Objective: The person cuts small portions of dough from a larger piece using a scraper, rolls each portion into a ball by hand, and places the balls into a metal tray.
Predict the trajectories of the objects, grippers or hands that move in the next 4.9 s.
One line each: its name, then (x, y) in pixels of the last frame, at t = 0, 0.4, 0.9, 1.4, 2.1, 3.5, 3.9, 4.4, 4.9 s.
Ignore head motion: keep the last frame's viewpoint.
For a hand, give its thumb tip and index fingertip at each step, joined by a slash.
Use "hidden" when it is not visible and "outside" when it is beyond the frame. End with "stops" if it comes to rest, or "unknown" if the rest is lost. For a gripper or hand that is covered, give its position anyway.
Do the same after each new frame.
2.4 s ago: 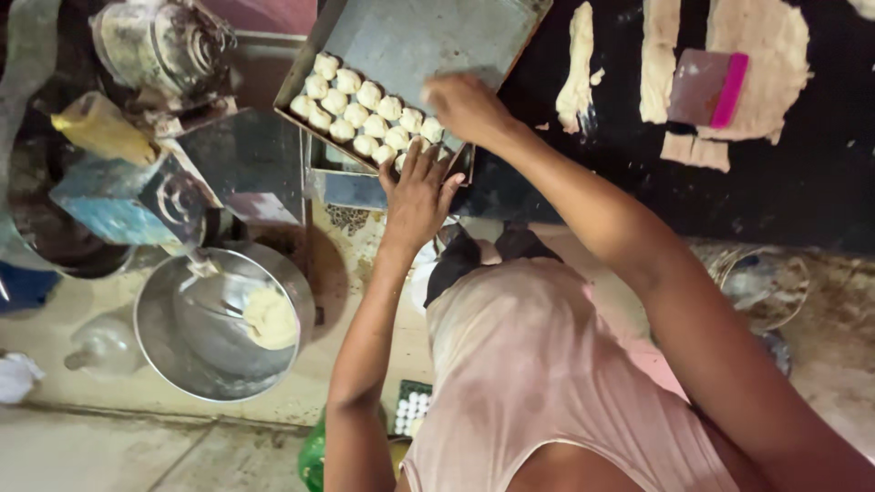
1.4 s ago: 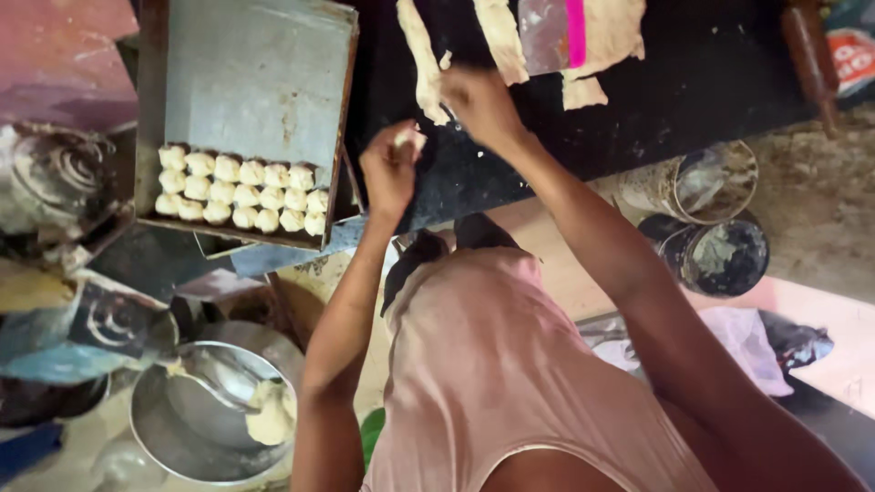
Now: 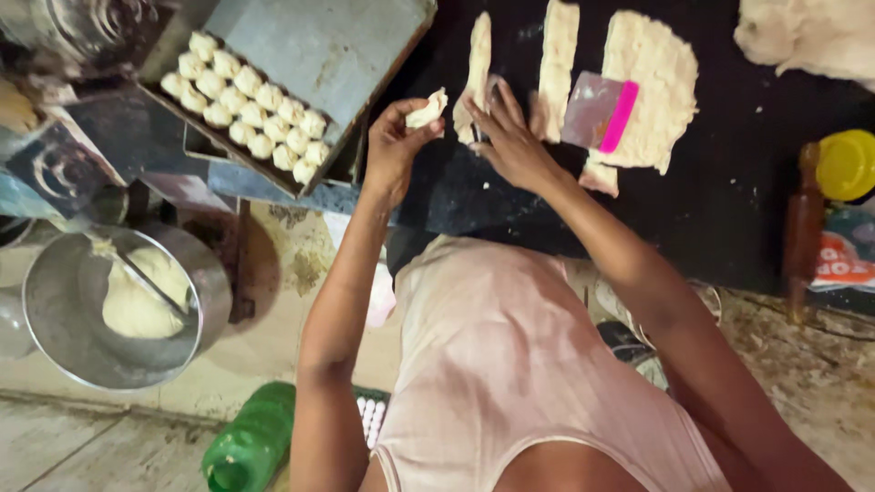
dough scraper with pink handle: (599, 112) (599, 112) (599, 112) (599, 112) (599, 112) (507, 146) (620, 112) stops
small dough piece: (427, 109) (427, 132) (378, 133) (373, 129) stops
small dough piece: (599, 176) (599, 176) (599, 176) (599, 176) (610, 175) (471, 157) (495, 165) (483, 151) (449, 98)
left hand: (436, 123)/(431, 110) (419, 132)/(410, 95) (358, 136)/(376, 104) (268, 71)/(277, 59) (468, 150)/(478, 132) (477, 165)/(468, 146) (484, 180)/(487, 150) (488, 169)/(500, 149) (456, 126)/(457, 105)
right hand: (481, 146)/(479, 110) (423, 132)/(418, 122) (357, 115)/(350, 83) (337, 87)/(320, 62) (610, 176)/(623, 165) (517, 140)/(532, 107) (527, 172)/(529, 145) (506, 160)/(506, 145) (500, 169)/(510, 138)

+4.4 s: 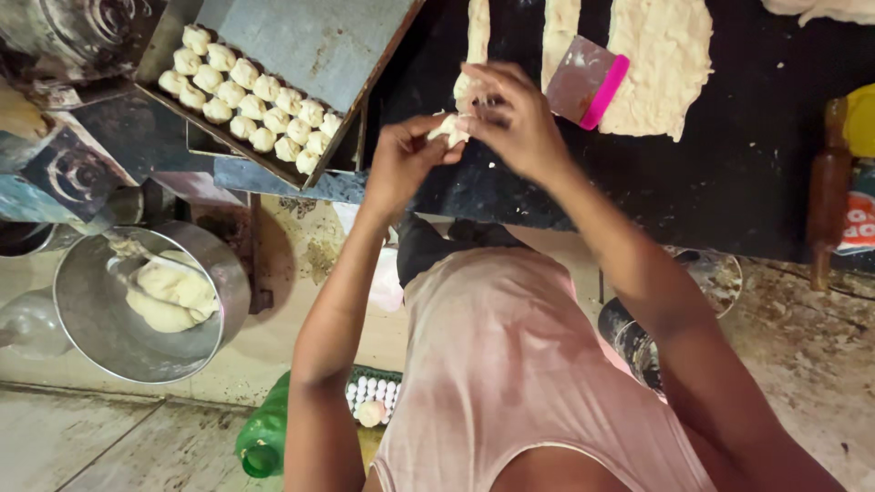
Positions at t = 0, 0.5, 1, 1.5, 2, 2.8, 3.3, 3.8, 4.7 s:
dough scraper with pink handle: (587, 83) (587, 83) (587, 83) (587, 83) (587, 83) (587, 83) (625, 59) (660, 47) (728, 44)
thin ragged dough strip: (476, 48) (476, 48) (476, 48) (476, 48) (476, 48) (476, 48) (476, 48) (476, 48) (551, 20)
wide flat dough strip: (559, 36) (559, 36) (559, 36) (559, 36) (559, 36) (559, 36) (559, 36) (559, 36) (566, 118)
small dough piece: (450, 130) (411, 78) (392, 85) (312, 70) (247, 2) (261, 10) stops
left hand: (448, 144)/(458, 123) (417, 104)/(416, 84) (379, 99)/(389, 67) (286, 67)/(307, 44) (191, 117)/(184, 96) (434, 337)/(532, 332) (614, 133)/(728, 59) (513, 132)/(525, 99) (544, 37)/outside
right hand: (465, 134)/(463, 119) (462, 143)/(470, 112) (388, 115)/(380, 96) (307, 89)/(293, 50) outside (518, 98)/(515, 103) (574, 81)/(580, 54) (658, 82)/(658, 51) (553, 150)/(562, 124)

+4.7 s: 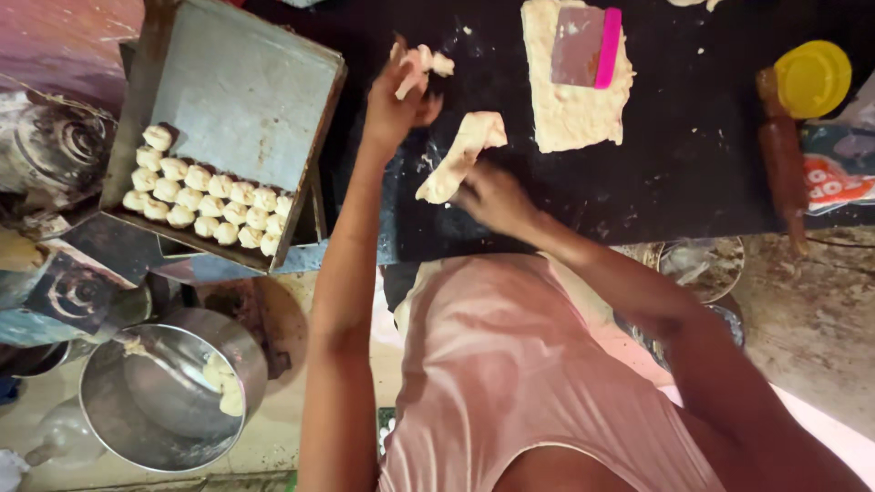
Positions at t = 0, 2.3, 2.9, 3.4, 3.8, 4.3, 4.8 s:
dough scraper with pink handle: (585, 46) (546, 42) (397, 113) (447, 113) (505, 63) (556, 62) (556, 62)
thin ragged dough strip: (421, 66) (407, 77) stops
wide flat dough strip: (462, 154) (446, 119) (438, 115) (432, 137) (466, 101) stops
small dough piece: hidden hidden (366, 161) (374, 172) (382, 161) (412, 142) (405, 158)
left hand: (416, 86)/(401, 51) (380, 161)/(372, 145) (367, 168)/(361, 158) (372, 172)/(362, 155) (378, 169)/(370, 153) (413, 159)/(398, 124) (397, 155)/(403, 136)
right hand: (460, 187)/(460, 161) (567, 24)/outside (404, 122)/(411, 90) (451, 108)/(456, 75) (500, 70)/(515, 41) (472, 140)/(469, 96) (408, 144)/(401, 125)

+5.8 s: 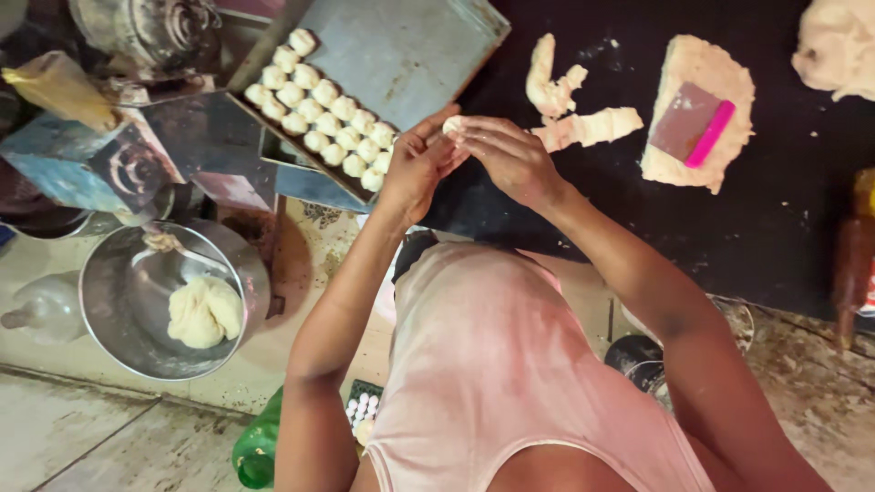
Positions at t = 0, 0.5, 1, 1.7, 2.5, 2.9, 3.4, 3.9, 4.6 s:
small dough piece: (453, 126) (326, 98) (350, 63) (340, 67) (340, 67) (340, 67) (340, 67) (340, 67) hidden
small dough piece: (545, 138) (545, 138) (545, 138) (523, 142) (546, 185) (507, 156) (473, 137) (414, 134) (373, 81)
left hand: (452, 139)/(457, 112) (296, 95)/(296, 63) (322, 78)/(303, 28) (505, 152)/(508, 130) (544, 199)/(556, 179) (514, 172)/(509, 155) (463, 141)/(470, 117) (418, 141)/(425, 102) (364, 96)/(360, 39)
right hand: (469, 145)/(459, 133) (362, 125)/(338, 93) (354, 59)/(348, 38) (525, 166)/(529, 143) (566, 189)/(564, 165) (563, 207)/(566, 179) (489, 171)/(485, 158) (432, 122)/(433, 121) (409, 92)/(401, 66)

